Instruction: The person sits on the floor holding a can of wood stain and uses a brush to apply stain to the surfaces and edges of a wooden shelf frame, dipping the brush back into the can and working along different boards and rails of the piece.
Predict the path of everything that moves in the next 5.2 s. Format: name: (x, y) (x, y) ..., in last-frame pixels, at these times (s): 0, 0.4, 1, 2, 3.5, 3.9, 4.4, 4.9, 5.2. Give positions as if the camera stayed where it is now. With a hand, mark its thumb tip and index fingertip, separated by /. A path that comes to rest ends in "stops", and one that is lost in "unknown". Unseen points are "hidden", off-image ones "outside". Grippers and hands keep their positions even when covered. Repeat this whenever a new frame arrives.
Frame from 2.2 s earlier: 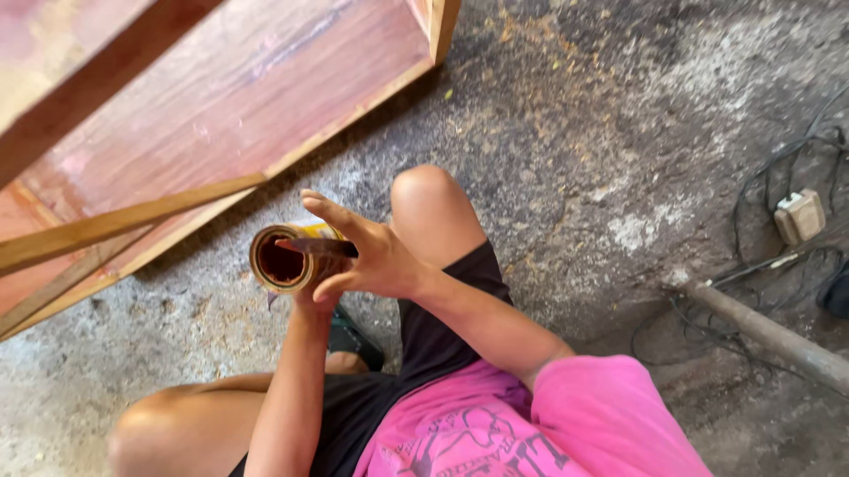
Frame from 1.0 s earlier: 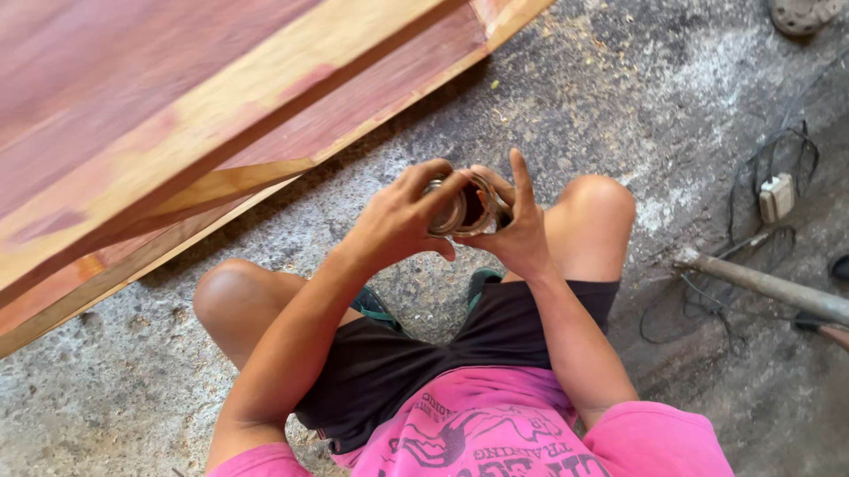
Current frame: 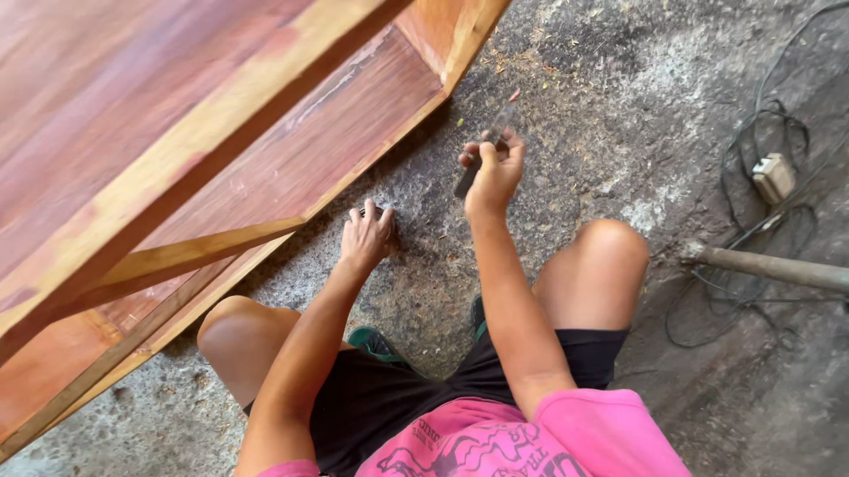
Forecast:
small yellow-labelled can of wood stain: (386, 228) (382, 222) (365, 221) stops
flat metal knife blade: (484, 151) (459, 125) (429, 108) (423, 119) (427, 110) (418, 106) (430, 114) (426, 99) (427, 101)
left hand: (392, 246)/(391, 212) (394, 231)/(382, 210) (383, 229)/(375, 213) stops
right hand: (488, 143)/(501, 130) (469, 117)/(475, 104) (432, 106)/(440, 92) (418, 132)/(424, 118) (421, 120)/(427, 107) (416, 118)/(423, 104) (416, 124)/(430, 112) (417, 112)/(429, 97) (420, 111)/(433, 95)

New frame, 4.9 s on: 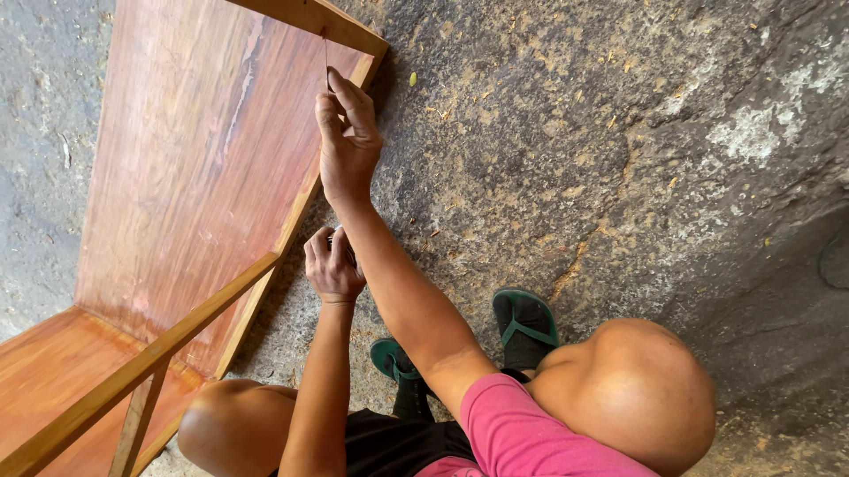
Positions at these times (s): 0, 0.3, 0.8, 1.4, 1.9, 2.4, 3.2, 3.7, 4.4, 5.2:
flat metal knife blade: (328, 77) (327, 81) (325, 76) (312, 61) (321, 72) (327, 67) (318, 69) (315, 61) (315, 73) (347, 75)
right hand: (323, 100)/(330, 73) (325, 98)/(330, 69) (330, 98)/(331, 74) (309, 93)/(312, 68) (311, 93)/(320, 67) (318, 89)/(320, 64) (316, 89)/(317, 67) (313, 87)/(315, 66) (313, 95)/(314, 69) (336, 83)/(343, 61)

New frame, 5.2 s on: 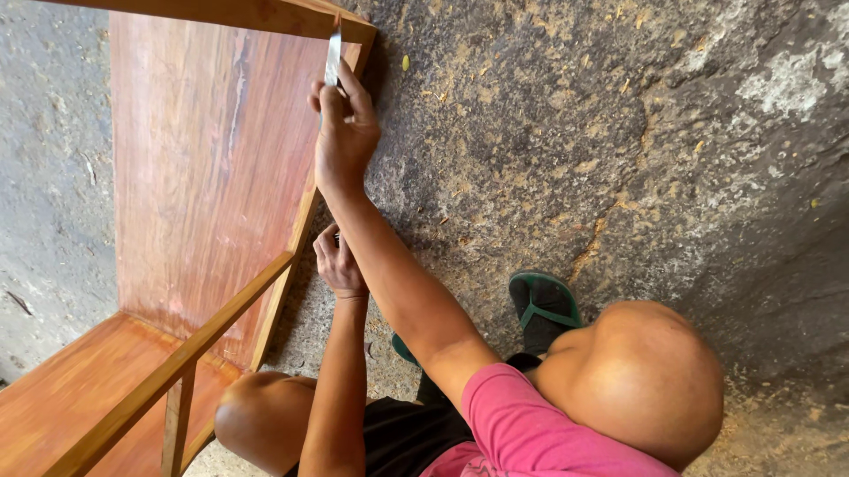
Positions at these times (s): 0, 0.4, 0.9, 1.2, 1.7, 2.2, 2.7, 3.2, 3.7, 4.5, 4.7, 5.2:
flat metal knife blade: (333, 66) (294, 85) (329, 94) (321, 104) (317, 100) (375, 86) (365, 86) (361, 80) (369, 73) (367, 72) (364, 84) (374, 77)
right hand: (323, 77)/(327, 52) (278, 81)/(292, 54) (332, 102)/(334, 77) (322, 101)/(325, 77) (317, 96)/(320, 70) (372, 82)/(384, 57) (363, 77)/(373, 52) (350, 79)/(364, 52) (359, 69)/(372, 44) (358, 68)/(369, 44) (359, 72)/(369, 49) (363, 78)/(378, 53)

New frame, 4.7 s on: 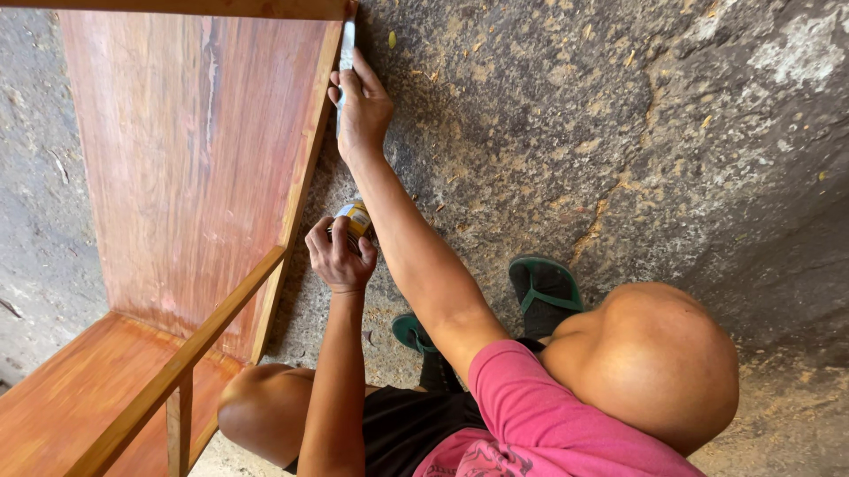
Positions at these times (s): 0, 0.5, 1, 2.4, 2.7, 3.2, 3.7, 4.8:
right hand: (339, 51)/(349, 24) (344, 57)/(359, 28) (342, 50)/(350, 20) (342, 65)/(351, 31) (336, 74)/(351, 36) (329, 78)/(345, 38) (324, 60)/(341, 22) (331, 69)/(346, 32)

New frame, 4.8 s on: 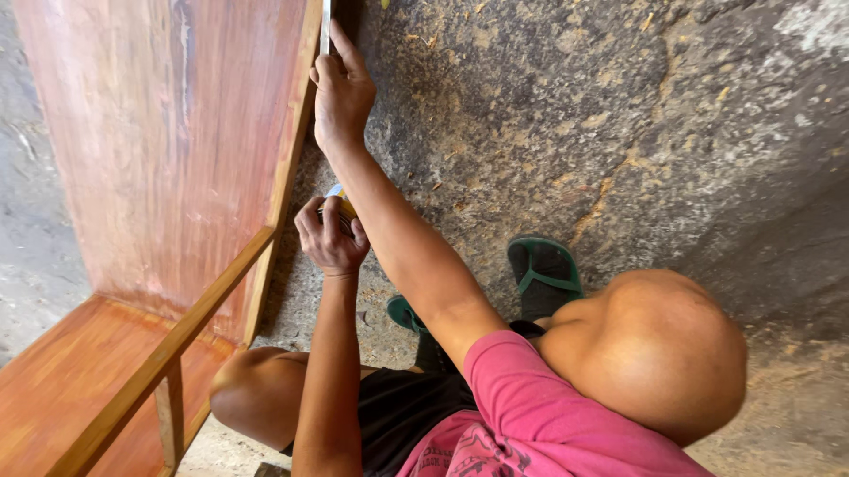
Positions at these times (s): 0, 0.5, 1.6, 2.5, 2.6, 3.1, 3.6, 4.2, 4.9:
small yellow-labelled can of wood stain: (340, 201) (345, 196) (334, 208) (349, 187) (348, 187) (335, 191) (335, 211) (324, 213) (319, 228)
flat metal knife blade: (325, 32) (340, 23) outside outside outside (285, 324) (378, 189) outside outside
left hand: (356, 212)/(336, 197) (362, 199)/(339, 182) (364, 207)/(330, 170) (380, 193)/(352, 153) (382, 192)/(349, 149) (368, 190)/(317, 148) (333, 186)/(310, 164) (322, 190)/(306, 176) (318, 182)/(294, 162)
right hand: (315, 32)/outside (335, 12)/outside outside outside outside (314, 355)/(274, 301) (365, 208)/(346, 170) outside outside

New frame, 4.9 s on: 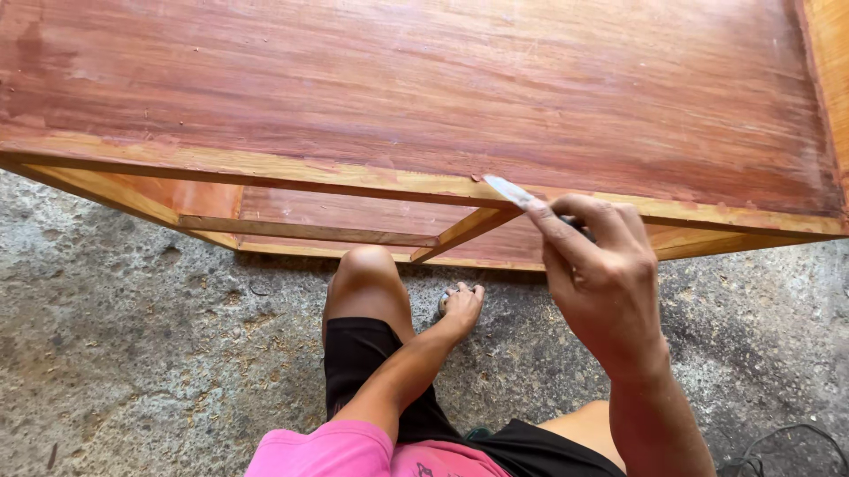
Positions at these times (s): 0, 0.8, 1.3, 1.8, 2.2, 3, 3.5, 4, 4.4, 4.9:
small yellow-labelled can of wood stain: (447, 305) (444, 305) (465, 308) (480, 317) (487, 323) stops
round metal can lid: hidden hidden (461, 305) (478, 315) (490, 318) (463, 300) (464, 304) (479, 319) (461, 305) (435, 295)
flat metal knife blade: (523, 199) (589, 282) (547, 327) (543, 329) (541, 333) (496, 324) (496, 327) (574, 354) (579, 319) (551, 292)
left hand: (476, 296)/(477, 279) (472, 307)/(474, 280) (470, 305)/(471, 285) (479, 316)/(488, 296) (493, 329)/(499, 296) (460, 308)/(471, 283) (462, 315)/(472, 284) (473, 331)/(503, 312) (450, 323)/(477, 298) (412, 321)/(451, 292)
right hand: (545, 232)/(530, 199) (587, 293)/(597, 291) (545, 331)/(551, 313) (543, 341)/(547, 324) (544, 351)/(548, 334) (498, 318)/(495, 313) (505, 326)/(503, 319) (570, 364)/(569, 355) (572, 312)/(577, 310) (549, 292)/(554, 289)

